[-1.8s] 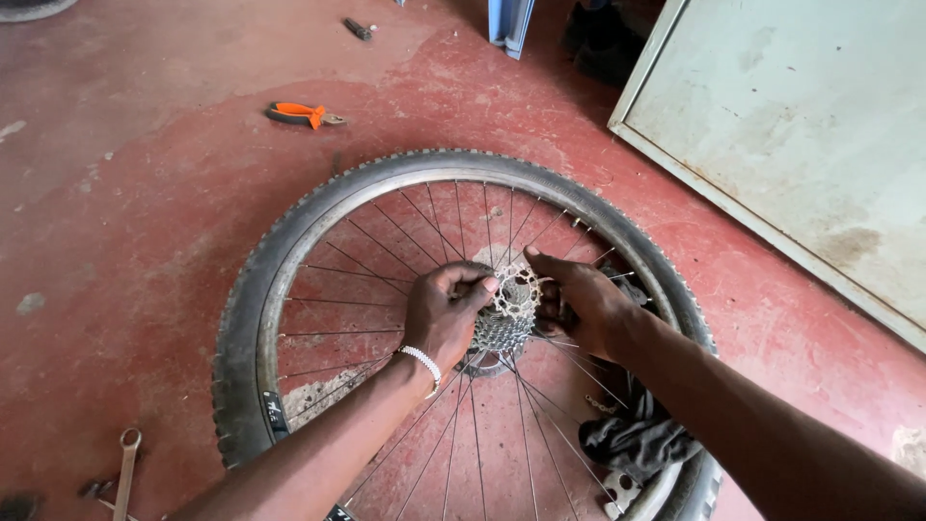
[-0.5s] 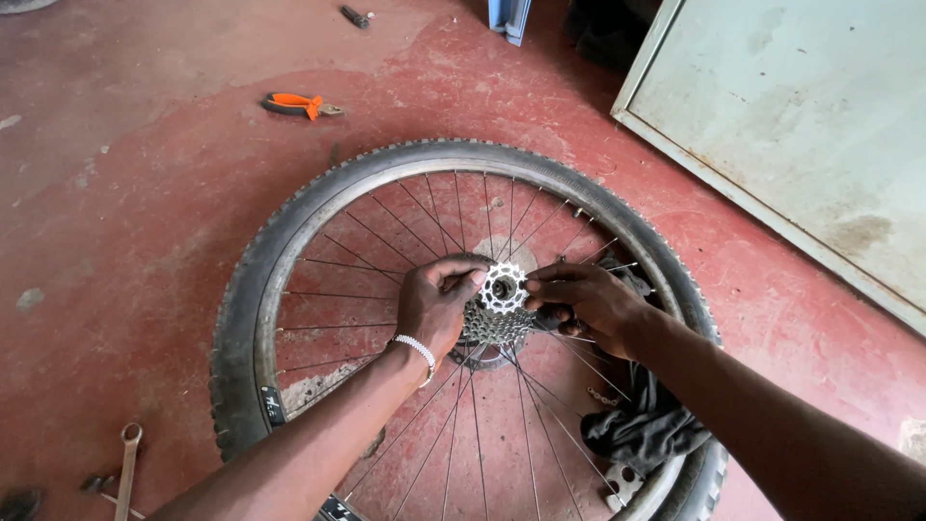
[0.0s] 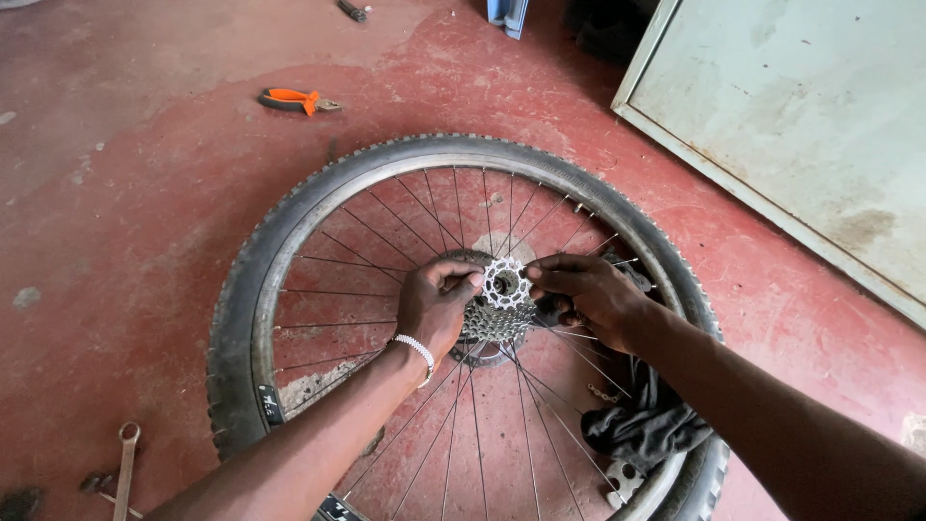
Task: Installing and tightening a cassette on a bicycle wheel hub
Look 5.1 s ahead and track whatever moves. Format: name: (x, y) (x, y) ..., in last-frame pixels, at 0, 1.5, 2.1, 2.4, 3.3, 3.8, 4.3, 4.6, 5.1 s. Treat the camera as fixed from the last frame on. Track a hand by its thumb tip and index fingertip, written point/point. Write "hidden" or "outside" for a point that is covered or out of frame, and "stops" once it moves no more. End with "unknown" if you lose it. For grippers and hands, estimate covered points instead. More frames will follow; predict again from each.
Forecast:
thin metal spacer ring: hidden hidden hidden hidden hidden hidden (550, 286) (524, 289) (487, 295)
left hand: (481, 279)/(485, 269) (474, 285)/(476, 275) (474, 272)/(476, 265) (475, 269)/(476, 264) (478, 266)/(476, 262) (472, 279)/(475, 272) (485, 257)/(479, 262) (509, 268)/(506, 270) (498, 275)/(499, 262)
right hand: (526, 277)/(525, 274) (514, 293)/(519, 298) (513, 297)/(514, 306) (512, 299)/(514, 307) (511, 297)/(513, 307) (513, 295)/(524, 304) (530, 253)/(539, 277) (525, 266)/(519, 271) (501, 294)/(510, 288)

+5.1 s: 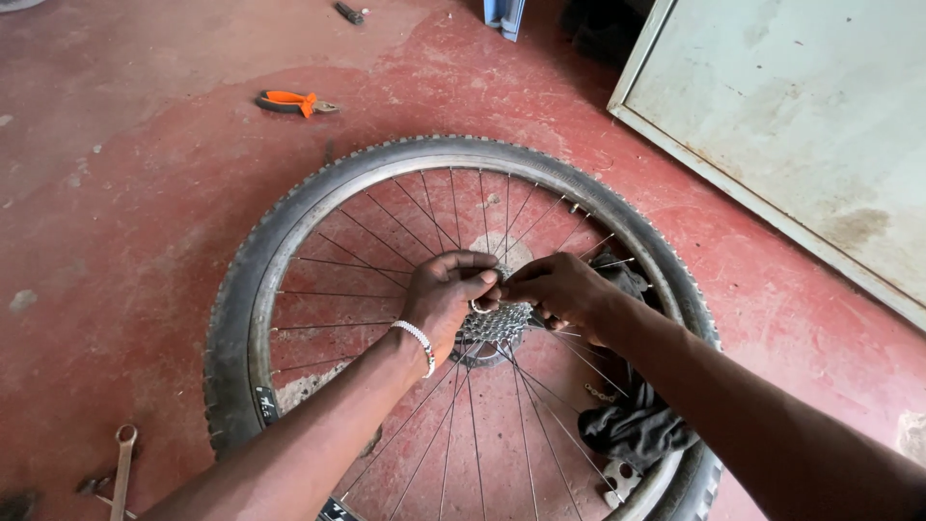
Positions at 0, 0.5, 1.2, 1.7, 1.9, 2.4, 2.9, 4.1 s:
thin metal spacer ring: (485, 297) (499, 280) (500, 278) (497, 284) (498, 287) (493, 290) stops
left hand: (496, 276)/(496, 263) (493, 273)/(496, 263) (495, 276)/(496, 271) (489, 278)/(491, 269) (489, 282)/(488, 276) (483, 287)/(474, 276) stops
right hand: (498, 295)/(507, 290) (501, 271)/(504, 263) (507, 263)/(505, 254) (500, 280)/(502, 265) (493, 279)/(491, 265) (489, 272)/(491, 263) (499, 273)/(503, 265) (500, 304)/(495, 271)

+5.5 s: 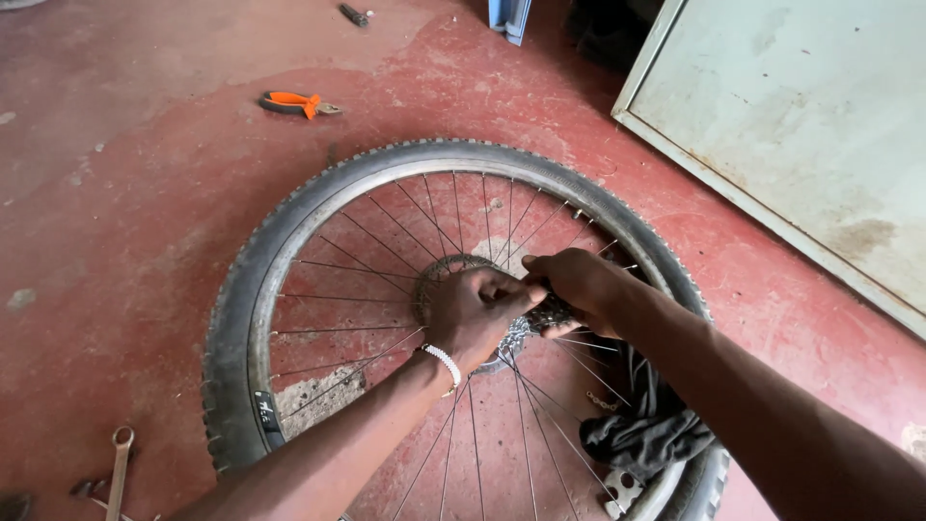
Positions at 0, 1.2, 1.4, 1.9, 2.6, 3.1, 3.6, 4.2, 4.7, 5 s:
medium silver sprocket with holes: (544, 304) (509, 289) (507, 287) (512, 291) (508, 290) (506, 292) (505, 283) (479, 262) (496, 278) (503, 279)
left hand: (530, 294)/(522, 294) (488, 296)/(494, 275) (490, 285)/(493, 272) (499, 292)/(501, 283) (495, 290)/(499, 283) (498, 296)/(493, 277) (494, 290)/(486, 276) (472, 273)/(467, 266) (483, 283)/(476, 274) (486, 286)/(482, 277)
right hand: (518, 267)/(522, 291) (523, 286)/(526, 285) (522, 280)/(524, 278) (517, 274)/(520, 268) (520, 287)/(516, 274) (531, 285)/(527, 278) (532, 273)/(528, 275) (525, 266)/(527, 270) (515, 274)/(517, 268) (517, 276)/(517, 268)

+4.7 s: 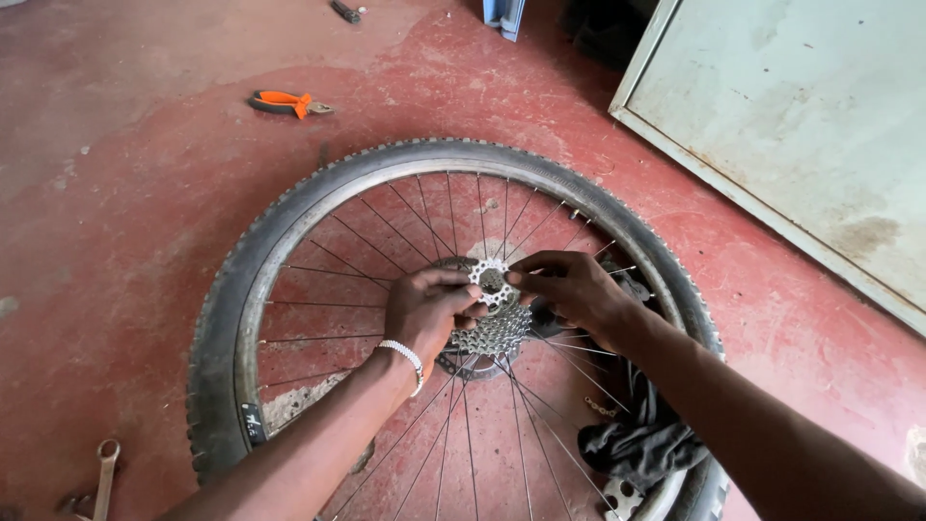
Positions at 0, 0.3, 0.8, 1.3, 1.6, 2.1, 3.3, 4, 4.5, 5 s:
small silver sprocket: hidden hidden hidden hidden hidden hidden (521, 301) (495, 309) (500, 317) (491, 312)
left hand: (478, 287)/(471, 278) (481, 291)/(477, 281) (478, 305)/(475, 292) (476, 305)/(472, 293) (477, 306)/(470, 296) (481, 315)/(469, 303) (514, 316)/(500, 298) (483, 315)/(477, 300) (488, 316)/(488, 300) (475, 313)/(478, 298)
right hand: (511, 278)/(513, 271) (513, 280)/(513, 272) (509, 289)/(507, 278) (503, 287)/(504, 277) (502, 285)/(503, 272) (494, 283)/(495, 270) (530, 302)/(514, 277) (540, 312)/(512, 296) (529, 301)/(517, 292) (504, 307)/(507, 290)

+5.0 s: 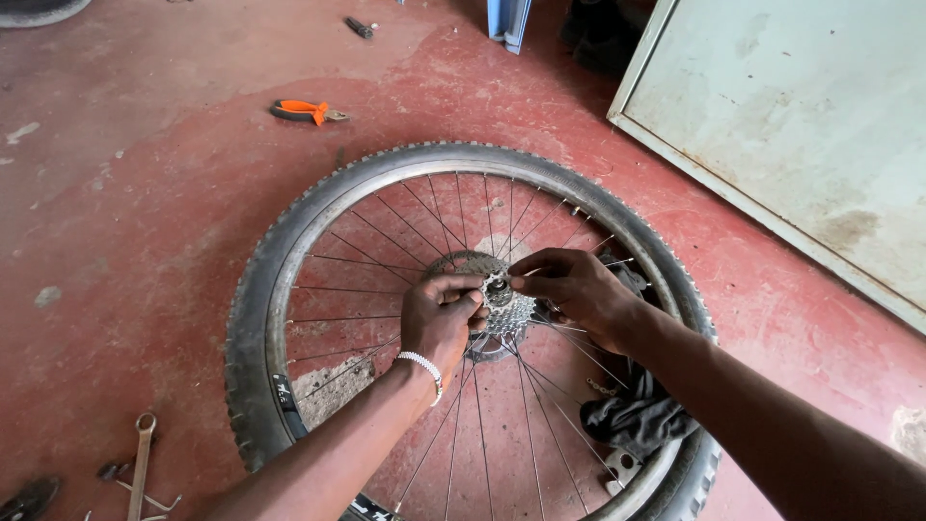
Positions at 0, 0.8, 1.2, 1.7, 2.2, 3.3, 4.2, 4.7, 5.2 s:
smallest metal sprocket: hidden hidden hidden hidden hidden (527, 269) (510, 272) (509, 272) (502, 273)
left hand: (482, 294)/(485, 281) (494, 294)/(484, 296) (491, 293)/(482, 295) (490, 288)/(484, 292) (486, 300)/(480, 300) (493, 277)/(495, 269) (496, 269)/(504, 257) (493, 277)/(502, 264) (498, 284)/(497, 269)
right hand: (510, 285)/(512, 272) (509, 282)/(513, 270) (501, 271)/(501, 259) (495, 270)/(497, 258) (497, 270)/(497, 257) (530, 263)/(522, 252) (521, 283)/(522, 260) (517, 278)/(520, 264) (512, 277)/(517, 254)

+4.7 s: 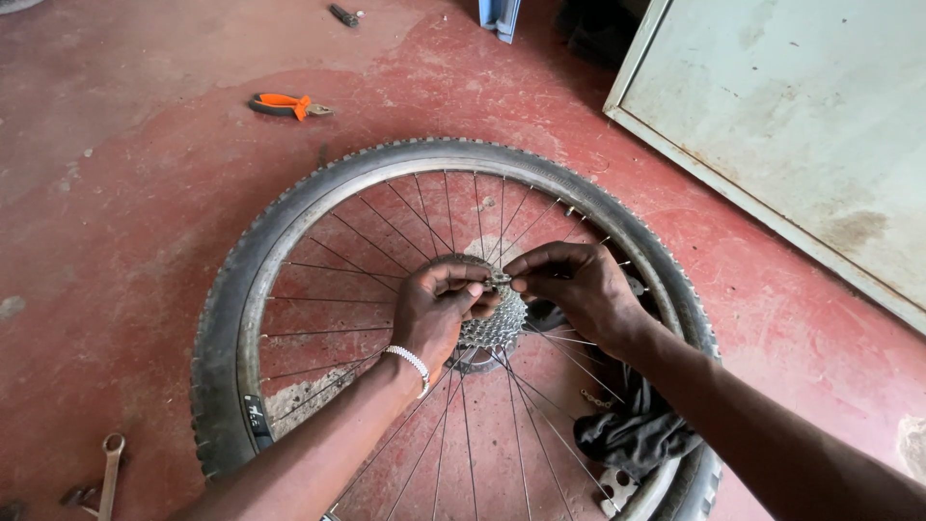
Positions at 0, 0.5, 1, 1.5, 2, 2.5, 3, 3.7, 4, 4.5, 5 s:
left hand: (481, 287)/(491, 272) (486, 294)/(486, 277) (493, 299)/(487, 281) (483, 289)/(480, 273) (477, 295)/(468, 286) (480, 300)/(470, 294) (473, 304)/(467, 296) (473, 305)/(469, 297) (474, 306)/(468, 297) (476, 304)/(476, 284) (457, 299)/(457, 283)
right hand: (507, 288)/(510, 272) (501, 288)/(506, 262) (491, 291)/(492, 275) (495, 282)/(498, 270) (493, 281)/(494, 266) (481, 278)/(480, 269) (488, 283)/(491, 271) (490, 281)/(487, 271) (486, 284)/(482, 275) (487, 279)/(484, 269) (513, 265)/(512, 260)

